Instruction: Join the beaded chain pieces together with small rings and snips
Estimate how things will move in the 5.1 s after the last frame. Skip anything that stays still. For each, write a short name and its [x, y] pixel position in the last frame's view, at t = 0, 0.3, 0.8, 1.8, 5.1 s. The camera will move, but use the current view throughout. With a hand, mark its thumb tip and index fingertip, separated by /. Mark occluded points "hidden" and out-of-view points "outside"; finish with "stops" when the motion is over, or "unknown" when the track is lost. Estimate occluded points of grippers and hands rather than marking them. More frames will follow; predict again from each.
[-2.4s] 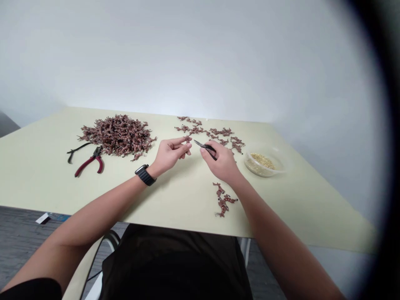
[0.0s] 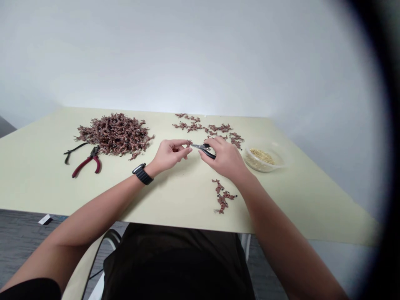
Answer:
black-handled pliers: [204, 148] [204, 149] [203, 150] [206, 147] [200, 162]
reddish-brown beaded chain piece: [189, 144] [189, 144] [188, 145] [189, 143] [243, 180]
left hand: [194, 149]/[192, 144] [194, 149]/[192, 144] [194, 151]/[194, 144] [192, 147]/[195, 145] [182, 123]/[180, 130]
right hand: [202, 151]/[204, 146] [202, 151]/[204, 147] [202, 151]/[204, 148] [203, 150]/[203, 146] [246, 150]/[248, 150]

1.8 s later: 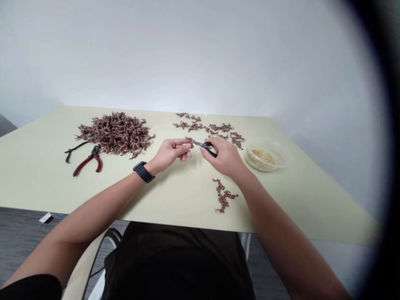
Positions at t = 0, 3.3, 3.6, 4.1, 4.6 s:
black-handled pliers: [207, 147] [202, 160] stops
reddish-brown beaded chain piece: [190, 142] [242, 180] stops
reddish-brown beaded chain piece: hidden [180, 127] [182, 142] [188, 148] [185, 153]
small gold ring: hidden hidden hidden [220, 136] [200, 154]
left hand: [193, 146]/[196, 144] [183, 122]/[181, 130] [189, 147]/[186, 152] [198, 148]/[193, 161] [196, 155]/[194, 154]
right hand: [204, 149]/[204, 145] [247, 150]/[249, 150] [253, 145]/[252, 145] [220, 138]/[220, 143] [203, 153]/[202, 156]

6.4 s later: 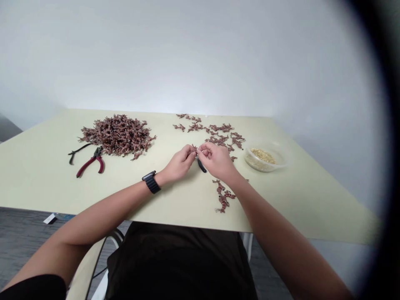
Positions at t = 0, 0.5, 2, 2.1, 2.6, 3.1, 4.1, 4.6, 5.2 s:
left hand: [197, 152]/[195, 157] [195, 155]/[195, 157] [190, 147]/[190, 154] [190, 147]/[190, 154] [190, 146]/[191, 154] [190, 146]/[191, 153] [191, 146]/[191, 154] stops
right hand: [200, 151]/[199, 153] [198, 152]/[197, 155] [210, 165]/[209, 164] [210, 164]/[209, 165] [213, 167]/[211, 167] [213, 165]/[210, 167] [214, 167]/[212, 168] [200, 154]/[204, 155] [200, 158]/[199, 158]

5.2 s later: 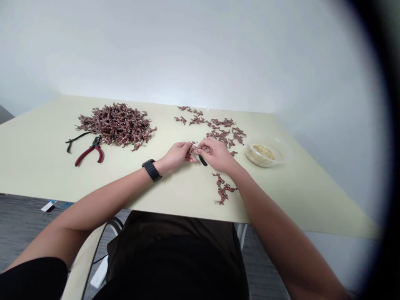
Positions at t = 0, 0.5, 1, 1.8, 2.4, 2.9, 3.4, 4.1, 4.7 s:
reddish-brown beaded chain piece: [193, 148] [192, 145] [196, 146] [196, 146] [196, 146] [198, 147] [198, 144] [199, 143] [201, 151]
left hand: [193, 142]/[196, 149] [192, 138]/[194, 147] [201, 147]/[198, 150] [202, 148]/[199, 152] [200, 149]/[198, 152] [200, 146]/[202, 150] [199, 148]/[198, 153] [200, 150]/[203, 147] [203, 150]/[203, 157]
right hand: [201, 151]/[200, 151] [202, 145]/[202, 147] [200, 143]/[200, 146] [200, 144]/[200, 146] [200, 144]/[200, 146] [202, 144]/[200, 145] [199, 142]/[200, 146] [198, 142]/[200, 147] [202, 144]/[203, 148]

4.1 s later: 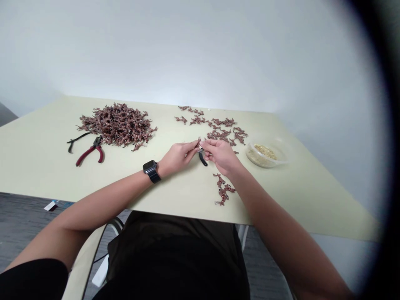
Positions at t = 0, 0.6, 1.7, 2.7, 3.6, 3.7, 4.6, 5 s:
black-handled pliers: [202, 157] [202, 157] [202, 157] [202, 157] [207, 144] [215, 135] [204, 144] [204, 144]
reddish-brown beaded chain piece: [199, 142] [201, 151] [199, 150] [199, 148] [186, 137] [186, 137] [195, 147] [196, 148]
left hand: [200, 150]/[203, 146] [203, 150]/[203, 157] [202, 147]/[203, 154] [202, 147]/[205, 154] [186, 132]/[189, 139] [186, 131]/[190, 138] [199, 142]/[200, 148] [200, 142]/[202, 149]
right hand: [198, 142]/[200, 147] [202, 144]/[203, 148] [204, 145]/[203, 149] [204, 145]/[202, 149] [210, 149]/[213, 152] [224, 135]/[222, 142] [199, 153]/[206, 145] [201, 145]/[205, 150]

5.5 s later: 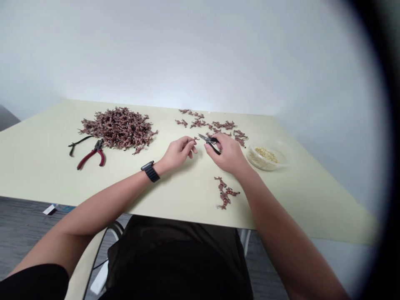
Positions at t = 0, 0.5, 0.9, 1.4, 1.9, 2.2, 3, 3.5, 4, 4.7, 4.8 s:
black-handled pliers: [211, 142] [209, 148] [208, 150] [207, 151] [207, 153] [207, 152] [206, 148] [200, 143] [208, 146] [210, 149] [210, 149]
reddish-brown beaded chain piece: [194, 142] [193, 146] [191, 149] [190, 151] [190, 152] [190, 152] [194, 147] [190, 136] [191, 145] [189, 148] [189, 148]
left hand: [196, 141]/[197, 146] [194, 144]/[196, 150] [192, 147]/[191, 155] [191, 148]/[189, 156] [191, 149]/[189, 156] [191, 149]/[189, 157] [198, 143]/[199, 147] [193, 144]/[193, 137] [193, 143]/[192, 148] [192, 145]/[190, 152] [192, 145]/[190, 152]
right hand: [208, 144]/[210, 141] [206, 151]/[208, 149] [205, 154]/[207, 152] [204, 156]/[206, 154] [204, 156]/[207, 156] [204, 156]/[206, 155] [202, 150]/[207, 152] [201, 142]/[201, 153] [205, 151]/[206, 145] [206, 153]/[206, 150] [206, 153]/[206, 150]

